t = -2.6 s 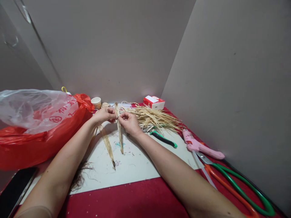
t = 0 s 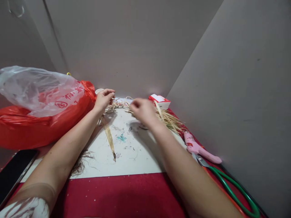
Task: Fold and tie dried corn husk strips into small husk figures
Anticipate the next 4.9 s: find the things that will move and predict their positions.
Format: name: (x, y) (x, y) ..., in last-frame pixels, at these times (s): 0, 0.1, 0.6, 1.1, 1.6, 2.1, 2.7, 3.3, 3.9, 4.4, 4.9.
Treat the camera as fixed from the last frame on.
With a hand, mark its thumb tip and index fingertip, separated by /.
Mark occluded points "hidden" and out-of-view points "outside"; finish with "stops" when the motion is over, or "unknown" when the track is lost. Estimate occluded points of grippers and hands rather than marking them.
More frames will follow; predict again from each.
long dark-tipped corn husk: (109, 137) (109, 140) (126, 126) (123, 130) (109, 129) (107, 128) (106, 126) (106, 125) (106, 124) (108, 126) (105, 125)
left hand: (114, 95)/(114, 93) (115, 95)/(116, 94) (121, 100)/(118, 103) (125, 107)/(122, 109) (128, 115)/(125, 118) (129, 116)/(125, 119) (128, 116)/(126, 117) (130, 115)/(129, 114) (129, 116)/(126, 118) (134, 110)/(132, 110) (125, 100)/(121, 104)
right hand: (132, 106)/(131, 110) (108, 123)/(110, 124) (128, 115)/(131, 119) (124, 115)/(126, 118) (129, 113)/(130, 117) (128, 112)/(130, 115) (129, 112)/(130, 116) (131, 110)/(134, 114) (129, 111)/(131, 115) (134, 105)/(138, 110) (112, 126)/(116, 123)

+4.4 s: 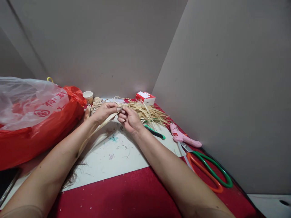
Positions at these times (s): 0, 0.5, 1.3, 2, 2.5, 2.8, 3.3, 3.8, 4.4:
long dark-tipped corn husk: (96, 130) (93, 129) (114, 129) (114, 127) (114, 128) (115, 129) (115, 128) (108, 101) (112, 116)
left hand: (121, 110)/(119, 110) (111, 101)/(109, 105) (120, 112)/(115, 114) (118, 114)/(115, 115) (116, 115)/(114, 116) (115, 115)/(114, 116) (116, 114)/(114, 115) (112, 104)/(109, 104) (108, 106)/(106, 106)
right hand: (121, 105)/(125, 110) (101, 129)/(105, 126) (119, 110)/(121, 113) (116, 115)/(120, 116) (117, 116)/(119, 118) (118, 116)/(119, 118) (117, 114)/(118, 117) (134, 101)/(136, 102) (161, 92)/(159, 93)

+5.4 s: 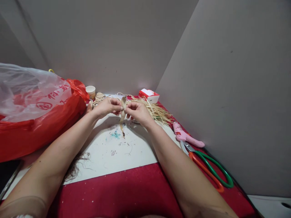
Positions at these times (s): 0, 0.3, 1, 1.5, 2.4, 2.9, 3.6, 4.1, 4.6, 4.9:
long dark-tipped corn husk: (123, 115) (123, 115) (120, 93) (114, 93) (124, 105) (197, 65) hidden hidden hidden hidden
layered corn husk bundle: hidden hidden hidden hidden hidden (87, 123) (107, 114) (112, 116) (114, 116) (119, 121)
thin corn husk strip: hidden hidden (156, 91) (264, 74) hidden hidden hidden hidden hidden hidden
left hand: (125, 109)/(123, 109) (125, 110)/(124, 109) (125, 98)/(120, 98) (117, 95)/(114, 96) (127, 106)/(126, 103) (99, 105)/(96, 102) (113, 102)/(111, 99) (119, 108)/(118, 106) (121, 107)/(118, 108) (122, 109)/(118, 110)
right hand: (123, 110)/(126, 112) (124, 108)/(127, 111) (154, 94)/(156, 93) outside/(290, 78) (124, 105)/(125, 107) (186, 75)/(184, 76) (117, 107)/(116, 110) (120, 108)/(123, 110) (123, 105)/(121, 106) (120, 110)/(122, 105)

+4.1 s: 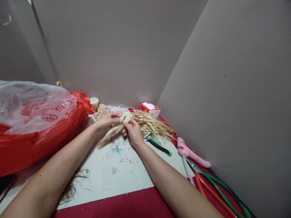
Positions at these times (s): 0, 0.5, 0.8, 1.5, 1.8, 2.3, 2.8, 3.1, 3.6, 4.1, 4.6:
layered corn husk bundle: (115, 130) (117, 131) (123, 136) (120, 129) (120, 132) (127, 131) (121, 122) (103, 129) (104, 143) stops
wide pale corn husk leaf: hidden hidden hidden hidden hidden hidden hidden (135, 123) (125, 129) (123, 133) (122, 135)
left hand: (123, 122)/(121, 119) (125, 121)/(121, 122) (126, 123)/(121, 124) (120, 117)/(119, 117) (122, 115)/(121, 119) (125, 116)/(124, 122) (114, 111)/(113, 113) (106, 115)/(104, 113) (125, 119)/(122, 120) (120, 122)/(120, 120) (126, 115)/(121, 115)
right hand: (123, 122)/(126, 124) (127, 120)/(124, 120) (123, 124)/(125, 119) (126, 124)/(128, 118) (125, 123)/(125, 118) (126, 122)/(124, 122) unknown

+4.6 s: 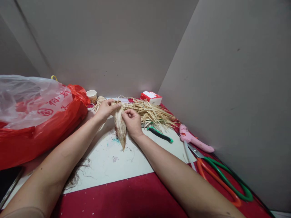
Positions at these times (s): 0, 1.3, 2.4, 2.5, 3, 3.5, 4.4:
wide pale corn husk leaf: (120, 125) (118, 133) (116, 122) (116, 122) (116, 122) (120, 118) (117, 118)
thin corn husk strip: hidden hidden hidden hidden hidden (125, 104) (154, 104)
left hand: (123, 104)/(118, 106) (125, 107)/(121, 107) (122, 111)/(120, 112) (122, 111)/(120, 111) (122, 112)/(121, 112) (122, 107)/(120, 108) (118, 104)/(118, 104)
right hand: (122, 113)/(124, 115) (127, 107)/(127, 111) (122, 111)/(124, 113) (122, 112)/(124, 114) (123, 113)/(124, 115) (126, 107)/(128, 110) (154, 101)/(153, 100)

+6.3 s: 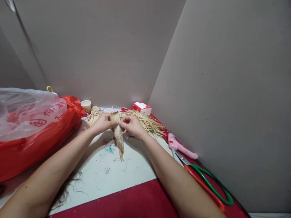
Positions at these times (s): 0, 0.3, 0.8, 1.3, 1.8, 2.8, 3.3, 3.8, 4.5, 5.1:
wide pale corn husk leaf: (118, 134) (118, 134) (102, 112) (114, 126) (111, 119) (110, 127) (111, 124) (112, 130) stops
small brown corn silk tuft: hidden hidden hidden hidden hidden (112, 134) (73, 208) stops
left hand: (119, 125)/(114, 126) (118, 125)/(112, 126) (108, 111)/(107, 112) (112, 116)/(108, 117) (111, 115)/(109, 115) (112, 121)/(111, 120) (110, 119)/(109, 117) (113, 124)/(112, 124) (116, 125)/(114, 125) (114, 126)/(114, 127)
right hand: (120, 125)/(121, 126) (123, 125)/(123, 126) (151, 101)/(153, 104) unknown

